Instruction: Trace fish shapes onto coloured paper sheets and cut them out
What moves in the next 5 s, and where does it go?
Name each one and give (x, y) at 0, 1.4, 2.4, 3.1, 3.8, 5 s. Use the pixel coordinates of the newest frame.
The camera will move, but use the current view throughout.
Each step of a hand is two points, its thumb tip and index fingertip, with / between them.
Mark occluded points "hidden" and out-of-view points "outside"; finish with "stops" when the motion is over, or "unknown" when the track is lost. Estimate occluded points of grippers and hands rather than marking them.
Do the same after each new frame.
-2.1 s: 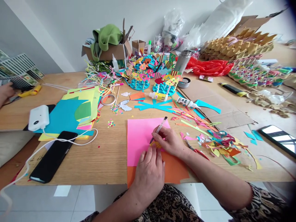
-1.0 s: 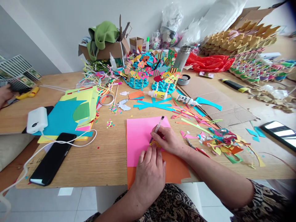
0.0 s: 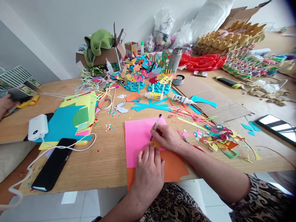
clear pen with black ends: (156, 127) (157, 126) (161, 127) (164, 127) (165, 127) (166, 129)
right hand: (152, 132)/(154, 135) (154, 131)/(155, 134) (158, 132)/(159, 134) (161, 132)/(162, 135) (162, 133)/(164, 136) (163, 135)/(167, 138)

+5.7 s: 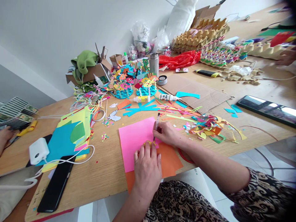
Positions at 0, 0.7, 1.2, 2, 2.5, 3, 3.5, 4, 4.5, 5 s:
clear pen with black ends: (157, 126) (162, 127) (163, 127) (165, 126) (169, 133) stops
right hand: (155, 132)/(157, 134) (157, 133)/(159, 135) (158, 132)/(159, 135) (159, 131)/(160, 134) (162, 135)/(164, 139) (161, 136)/(163, 140) stops

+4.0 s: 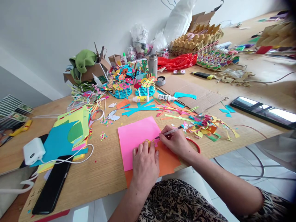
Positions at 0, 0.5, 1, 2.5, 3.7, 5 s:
clear pen with black ends: (168, 133) (168, 133) (167, 134) (167, 135) (164, 141) (144, 132)
left hand: (155, 151)/(154, 142) (156, 151)/(154, 141) (155, 151)/(154, 142) (155, 153)/(153, 143) (157, 154)/(153, 143) (157, 158)/(154, 158)
right hand: (161, 135)/(162, 138) (161, 135)/(162, 139) (160, 136)/(161, 139) (161, 137)/(162, 140) (157, 138)/(153, 138) (136, 134)/(143, 142)

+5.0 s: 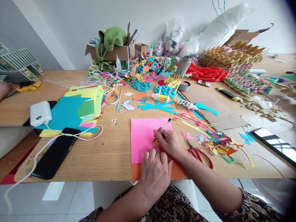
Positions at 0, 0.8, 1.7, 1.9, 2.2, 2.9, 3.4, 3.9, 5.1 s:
clear pen with black ends: (162, 131) (161, 131) (160, 132) (160, 132) (160, 132) (160, 132) (160, 132) (168, 130) (171, 145)
left hand: (168, 160)/(164, 160) (169, 160)/(164, 157) (168, 160)/(164, 155) (169, 160)/(164, 156) (169, 160)/(165, 156) (169, 160)/(164, 156) (169, 160)/(165, 155) (169, 160)/(163, 157) (156, 141)/(162, 140)
right hand: (154, 131)/(158, 140) (154, 133)/(159, 142) (153, 134)/(158, 142) (153, 134)/(159, 142) (153, 134)/(158, 142) (153, 135)/(158, 143) (153, 135)/(158, 143) (158, 131)/(155, 134) (171, 142)/(164, 142)

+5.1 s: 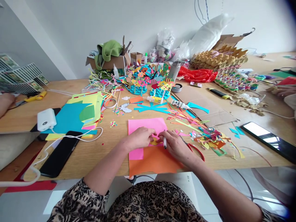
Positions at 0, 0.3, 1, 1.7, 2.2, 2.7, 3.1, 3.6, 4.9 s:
clear pen with black ends: (165, 141) (165, 141) (173, 142) (165, 144) (165, 144) (166, 144) (167, 144) stops
left hand: (151, 139)/(157, 137) (155, 141)/(158, 140) (153, 142)/(157, 141) (153, 140)/(158, 140) (153, 141)/(158, 140) (153, 142)/(158, 139) (152, 142)/(158, 139) (152, 141)/(158, 139) (154, 142)/(156, 144)
right hand: (165, 138)/(158, 139) (165, 138)/(159, 140) (162, 141)/(158, 140) (155, 143)/(154, 144) (156, 143)/(155, 145) (157, 143)/(157, 146) (158, 143)/(159, 147) (160, 143)/(161, 147) (159, 144)/(159, 146)

